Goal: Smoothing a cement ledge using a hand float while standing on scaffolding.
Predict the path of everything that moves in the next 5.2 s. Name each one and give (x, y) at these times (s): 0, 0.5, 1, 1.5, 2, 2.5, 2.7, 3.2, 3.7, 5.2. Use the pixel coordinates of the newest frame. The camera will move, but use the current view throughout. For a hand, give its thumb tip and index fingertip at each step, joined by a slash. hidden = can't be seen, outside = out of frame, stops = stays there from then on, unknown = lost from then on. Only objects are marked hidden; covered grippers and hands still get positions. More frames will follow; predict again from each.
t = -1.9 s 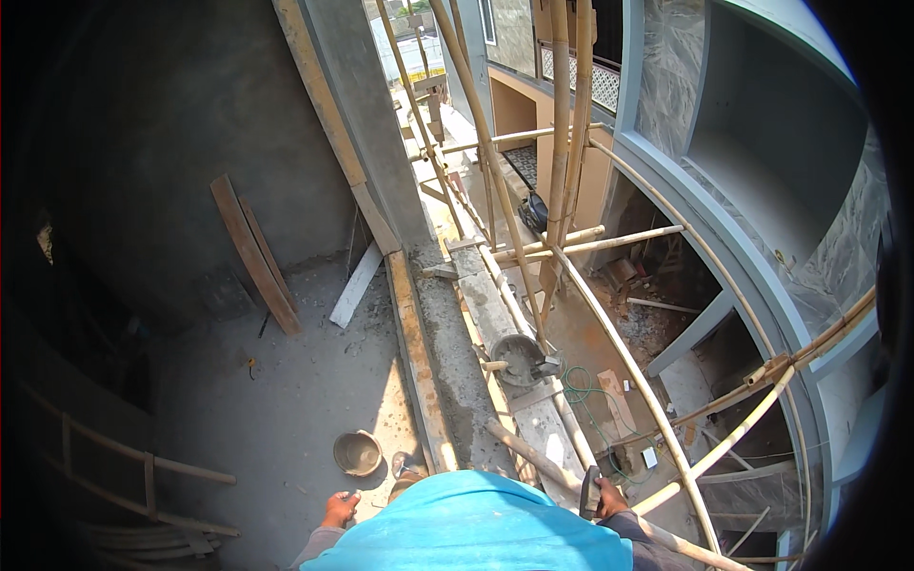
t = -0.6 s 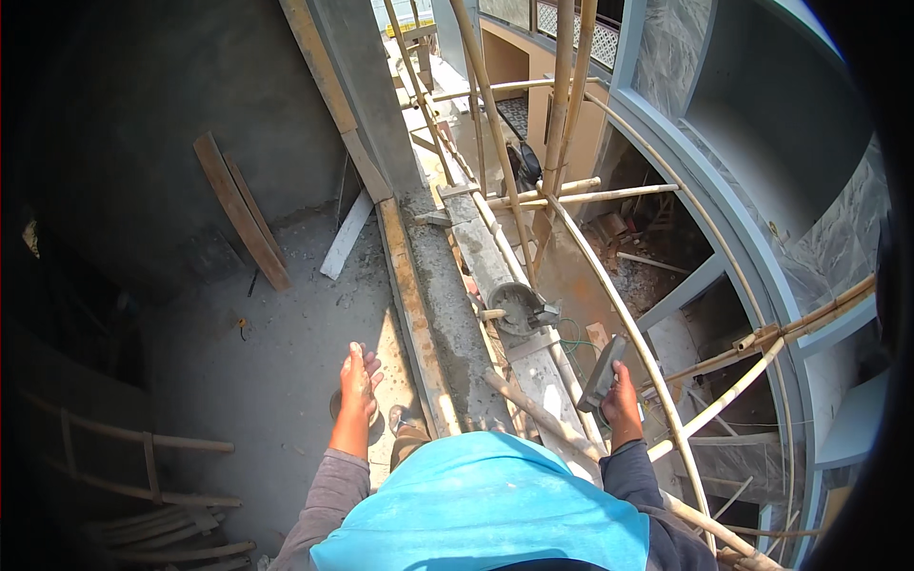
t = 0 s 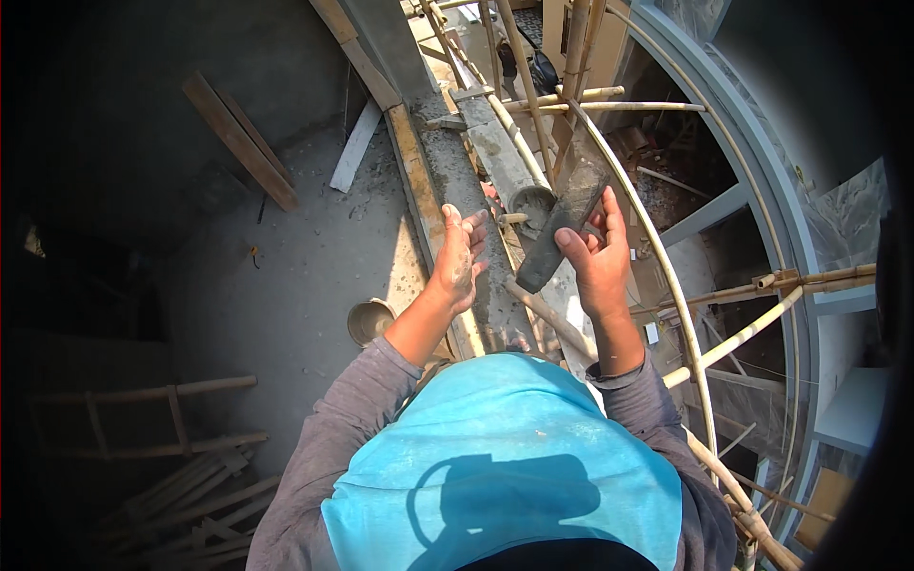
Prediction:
grey rectangular hand float: (563, 228) (503, 216) (495, 228) (516, 231) (570, 267) (524, 207) (531, 216) (516, 230) (509, 236) (628, 308)
left hand: (444, 202)/(483, 213) (461, 215)/(501, 223) (474, 230)/(496, 226) (445, 241)/(428, 236) (381, 340)/(377, 341) (417, 213)/(437, 206) (429, 219)/(455, 214) (434, 221)/(449, 218) (418, 204)/(425, 202) (375, 363)/(356, 360)
right hand: (564, 226)/(604, 189) (487, 248)/(547, 165) (484, 266)/(536, 179) (500, 264)/(555, 187) (575, 266)/(590, 235) (539, 199)/(543, 181) (546, 205)/(545, 193) (523, 223)/(535, 200) (512, 231)/(531, 203) (652, 301)/(635, 292)

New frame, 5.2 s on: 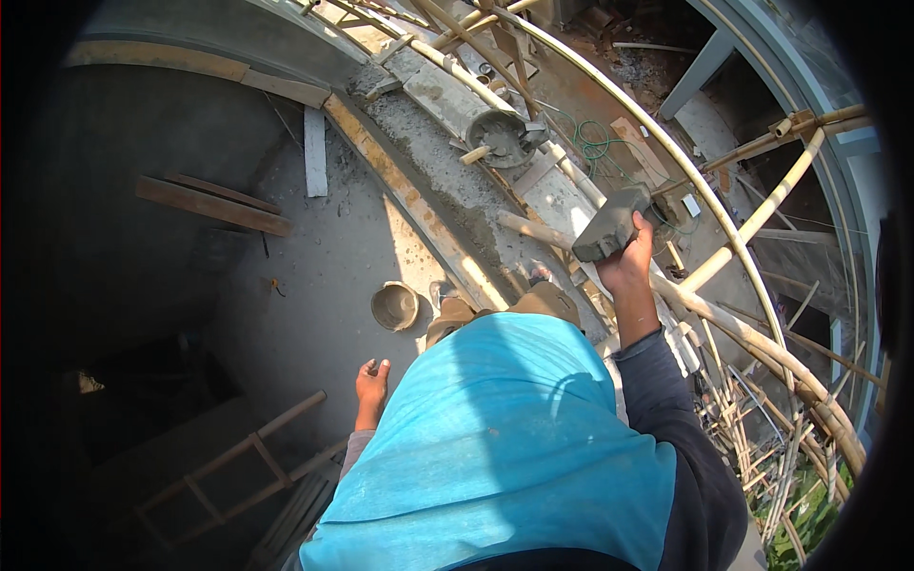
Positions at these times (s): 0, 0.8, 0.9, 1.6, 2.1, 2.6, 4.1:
grey rectangular hand float: (611, 224) (631, 250) (634, 254) (624, 251) (621, 277) (624, 270) (536, 196)
left hand: (387, 357)/(374, 359) (380, 369)/(365, 365) (380, 363)/(364, 358) (374, 376)/(361, 371) (372, 357)/(356, 349) (350, 358)/(346, 352) (368, 352)/(364, 356)
right hand: (637, 208)/(616, 202) (660, 236)/(640, 225) (665, 240)/(643, 228) (649, 244)/(630, 234) (645, 271)/(625, 261) (649, 264)/(631, 252) (560, 182)/(532, 177)

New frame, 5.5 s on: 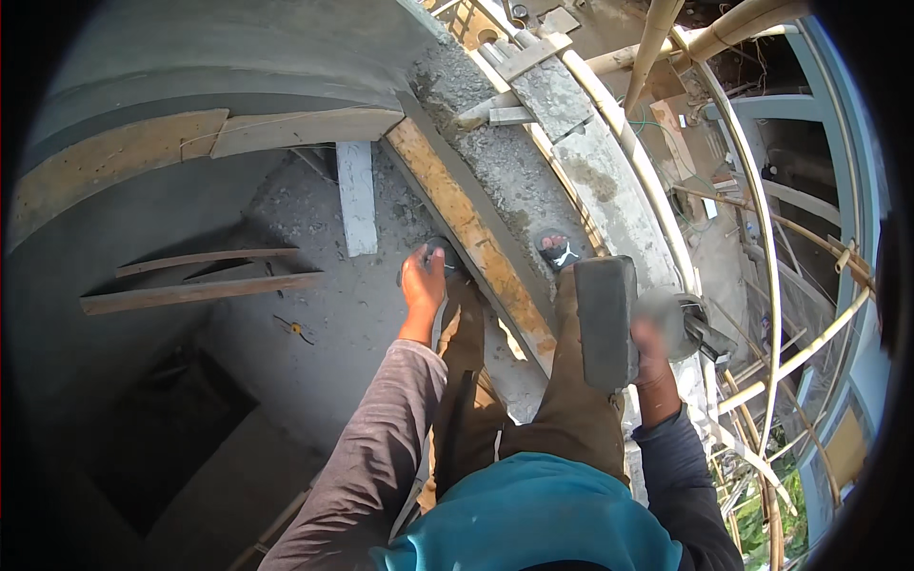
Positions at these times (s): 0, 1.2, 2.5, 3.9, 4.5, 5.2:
grey rectangular hand float: (607, 323) (449, 157) (452, 175) (503, 244) (512, 266) (471, 204)
left hand: (436, 255)/(419, 247) (439, 189)/(416, 148) stops
right hand: (636, 324)/(599, 301) (448, 160)/(451, 138) (447, 164)/(460, 157) (492, 226)/(503, 222) (505, 248)/(514, 242) (467, 202)/(478, 194)

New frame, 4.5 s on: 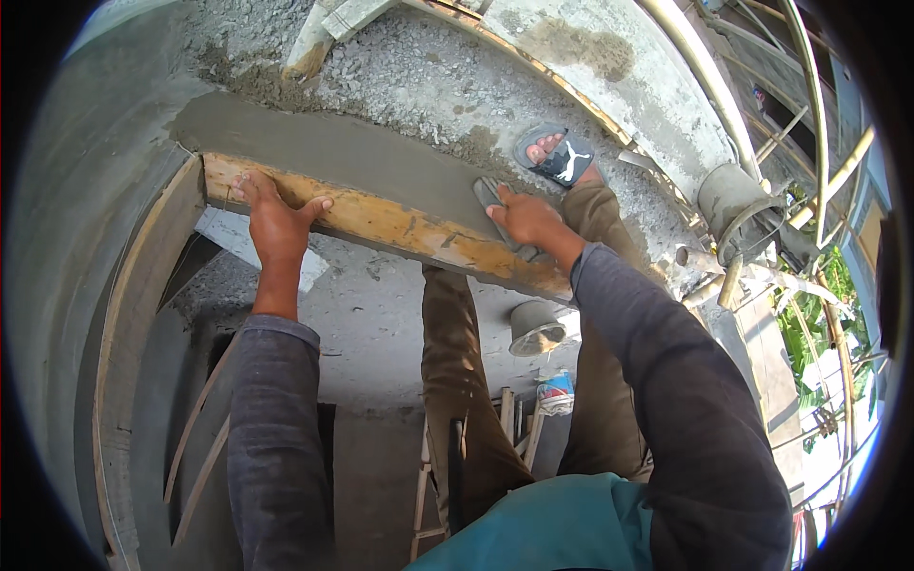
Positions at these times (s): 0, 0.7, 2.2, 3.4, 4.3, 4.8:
grey rectangular hand float: (508, 218) (399, 181) (525, 243) (395, 161) (565, 225) (665, 242)
right hand: (486, 199)/(492, 174) (391, 186)/(399, 152) (513, 238)/(517, 212) (391, 172)/(398, 138) (554, 208)/(555, 189) (700, 237)/(650, 212)

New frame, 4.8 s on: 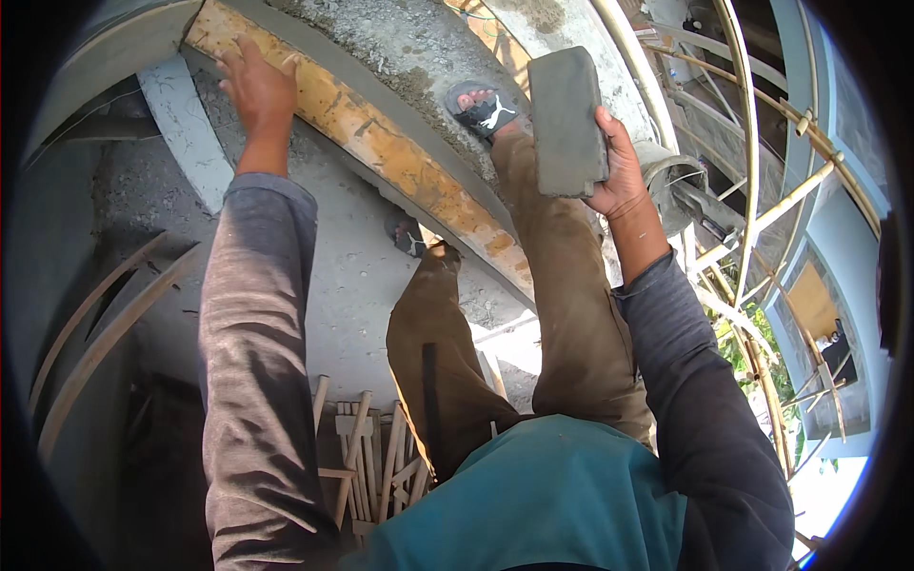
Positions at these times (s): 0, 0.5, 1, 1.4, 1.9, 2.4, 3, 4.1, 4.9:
grey rectangular hand float: (567, 123) (522, 400) (673, 228) (646, 188) (658, 211) (566, 219) (441, 153) (401, 107) (410, 126)
left hand: (292, 58)/(243, 35) (336, 338)/(327, 337) (423, 297)/(399, 281) (488, 294)/(467, 265) (458, 258)/(432, 237) (334, 105)/(296, 118) (311, 101)/(292, 117) (320, 109)/(301, 114) (321, 112)/(301, 113)
right hand: (598, 105)/(552, 103) (528, 420)/(540, 346) (694, 219)/(675, 212) (665, 171)/(648, 171) (679, 209)/(650, 199) (582, 225)/(562, 194) (455, 180)/(433, 136) (414, 109)/(403, 77) (392, 109)/(405, 101)

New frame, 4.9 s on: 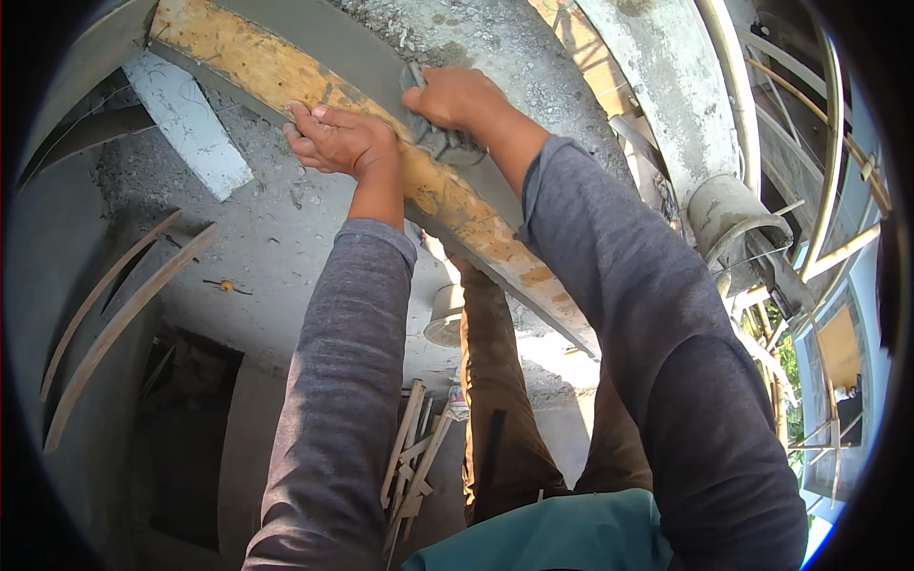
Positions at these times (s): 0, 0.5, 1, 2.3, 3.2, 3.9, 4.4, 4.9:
grey rectangular hand float: (440, 118) (472, 152) (594, 255) (528, 218) (572, 310) (575, 289) (544, 235) (525, 206)
left hand: (317, 102)/(296, 101) (312, 99)/(292, 101) (301, 100)/(283, 102) (300, 99)/(282, 105) (300, 101)/(281, 104) (294, 102)/(278, 107) (302, 99)/(282, 106) (307, 102)/(285, 108)
right hand: (416, 96)/(436, 84) (471, 144)/(490, 121) (591, 234)/(596, 225) (530, 206)/(539, 193) (567, 282)/(570, 291) (555, 262)/(564, 258) (530, 217)/(540, 203) (510, 183)/(521, 177)

